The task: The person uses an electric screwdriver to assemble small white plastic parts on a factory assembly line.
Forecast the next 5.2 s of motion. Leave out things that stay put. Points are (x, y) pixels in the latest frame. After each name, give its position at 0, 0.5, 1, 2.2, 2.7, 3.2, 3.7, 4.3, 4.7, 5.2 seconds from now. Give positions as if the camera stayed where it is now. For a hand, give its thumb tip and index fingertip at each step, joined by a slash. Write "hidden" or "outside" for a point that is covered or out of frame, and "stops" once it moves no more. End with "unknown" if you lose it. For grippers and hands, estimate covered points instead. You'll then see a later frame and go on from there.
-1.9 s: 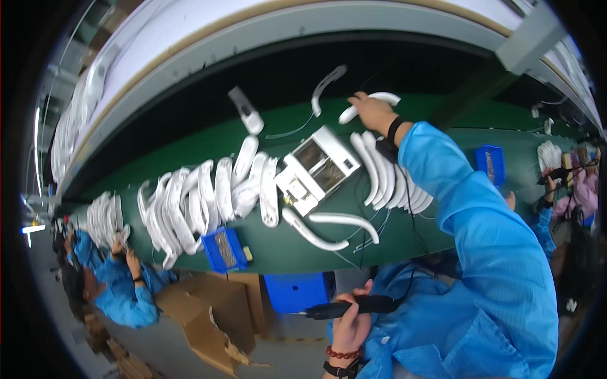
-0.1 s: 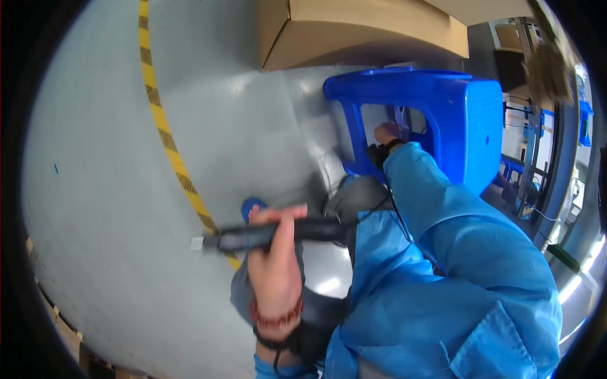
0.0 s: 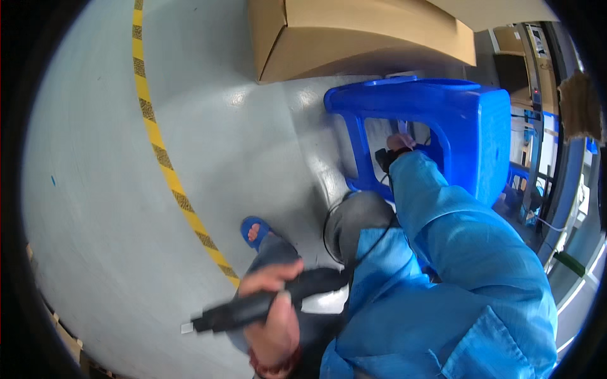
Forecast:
black electric screwdriver: (267, 300) (270, 300) (359, 308) (567, 300) (565, 254) hidden hidden hidden hidden hidden
white plastic shell with wire: hidden hidden (340, 156) (556, 251) stops
left hand: (281, 293)/(274, 279) (276, 300)/(274, 288) (359, 306)/(363, 296) (570, 305)/(577, 285) unknown
right hand: (390, 136)/(393, 138) (389, 130)/(393, 130) (363, 177)/(365, 171) (554, 323)/(558, 303) (570, 267)/(565, 254) unknown

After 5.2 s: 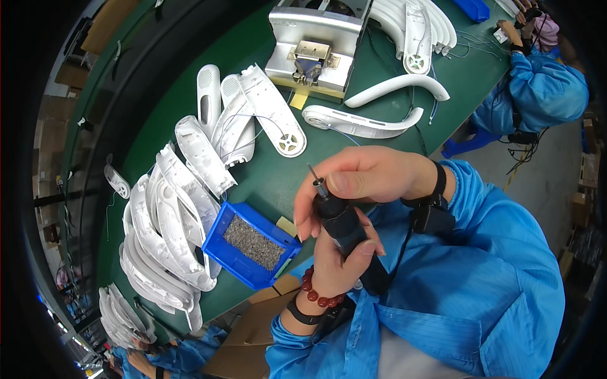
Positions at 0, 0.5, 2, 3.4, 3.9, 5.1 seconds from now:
black electric screwdriver: (348, 237) (352, 227) (371, 221) (399, 208) (378, 215) (371, 221)
left hand: (373, 242)/(364, 217) (375, 234)/(367, 211) (395, 243)/(357, 192) (417, 237)/(388, 204) (394, 246)/(373, 202) (387, 250)/(373, 209)
right hand: (332, 180)/(299, 221) (338, 166)/(305, 211) (358, 175)/(338, 201) (387, 172)/(356, 178) (350, 154)/(306, 179) (341, 168)/(318, 194)

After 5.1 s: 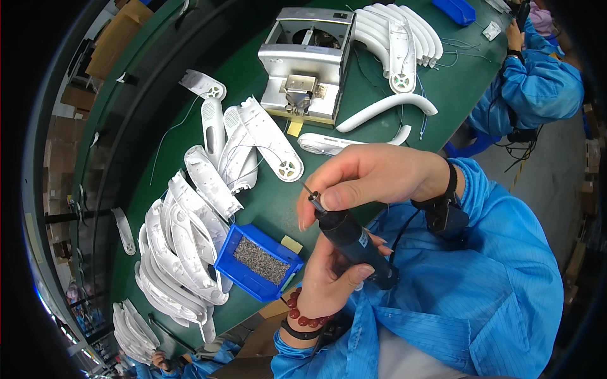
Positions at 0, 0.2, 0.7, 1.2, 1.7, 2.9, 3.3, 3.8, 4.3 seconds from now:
black electric screwdriver: (355, 244) (354, 242) (352, 202) (442, 152) (402, 198) (488, 132) (357, 207) (344, 196) (393, 130)
white plastic shell with wire: (203, 84) (203, 84) (203, 84) (203, 84) (246, 53) (360, 201) (322, 198) (331, 207) (331, 207)
left hand: (371, 268)/(362, 230) (372, 266)/(363, 228) (330, 212)/(344, 179) (168, 103)/(158, 97) (243, 48)/(246, 48) (370, 223)/(354, 191) (339, 210)/(329, 187) (262, 258)/(262, 255) (245, 260)/(243, 257)
right hand: (322, 205)/(308, 223) (319, 206)/(308, 223) (393, 253)/(368, 198) (419, 188)/(404, 153) (360, 226)/(353, 201) (524, 114)/(508, 106) (402, 228)/(379, 176) (360, 189)/(328, 170) (372, 172)/(362, 144)

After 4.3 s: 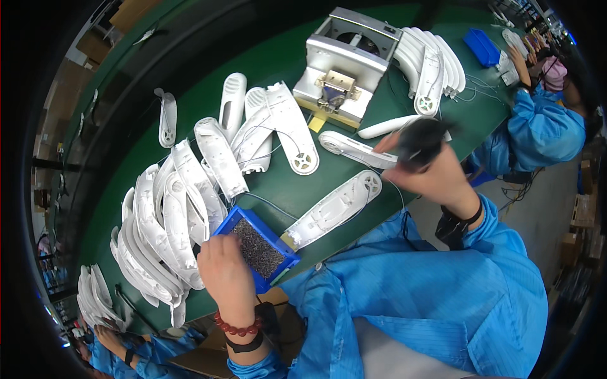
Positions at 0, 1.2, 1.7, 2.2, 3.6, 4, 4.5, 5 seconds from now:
black electric screwdriver: (419, 144) (486, 163) (479, 167) (478, 184) (418, 123) (414, 123) (379, 122) (504, 192)
white plastic shell with wire: (335, 208) (335, 208) (335, 208) (335, 208) (346, 206) (348, 200) stops
left hand: (239, 245)/(238, 242) (357, 232)/(353, 228) (357, 232)/(355, 228) (361, 233)/(359, 225) (345, 203)/(342, 199) (346, 202)/(342, 198) (341, 199)/(338, 197) (330, 192)/(323, 186)
right hand: (392, 179)/(388, 151) (483, 206)/(465, 170) (465, 215)/(452, 176) (411, 239)/(416, 198) (368, 139)/(376, 129) (357, 156)/(369, 131) (356, 159)/(363, 136) (508, 183)/(506, 185)

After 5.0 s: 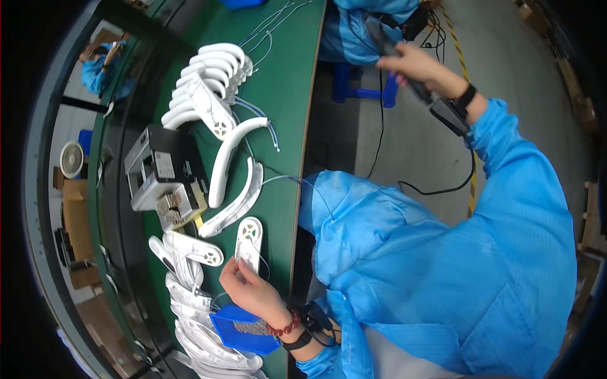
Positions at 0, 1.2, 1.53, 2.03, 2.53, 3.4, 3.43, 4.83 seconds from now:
black electric screwdriver: (402, 64) (341, 97) (340, 96) (348, 125) (335, 150) (325, 167) (328, 168) (372, 146)
left hand: (244, 253)/(239, 252) (333, 251)/(335, 250) (343, 241)/(340, 244) (296, 238)/(295, 243) (264, 231)/(265, 236) (278, 222)/(281, 225) (275, 224)/(279, 226) (196, 252)/(199, 254)
right hand: (393, 53)/(398, 56) (321, 105)/(322, 105) (325, 94)/(327, 100) (345, 131)/(350, 134) (334, 157)/(342, 155) (318, 173)/(325, 172) (318, 173)/(325, 174) (363, 150)/(368, 156)

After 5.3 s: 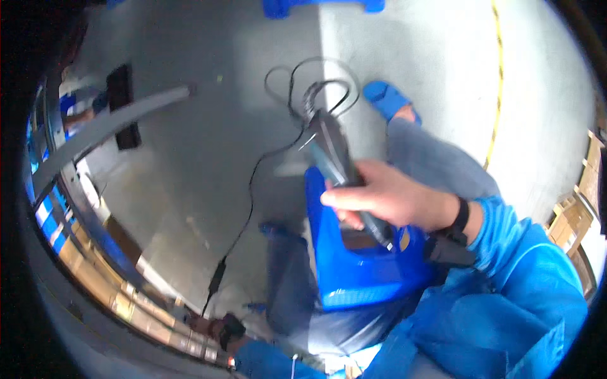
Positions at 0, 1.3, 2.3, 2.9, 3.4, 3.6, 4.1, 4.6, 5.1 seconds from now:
black electric screwdriver: (345, 175) hidden hidden hidden hidden hidden hidden outside hidden
left hand: (208, 267)/(212, 262) outside outside outside outside outside outside outside outside

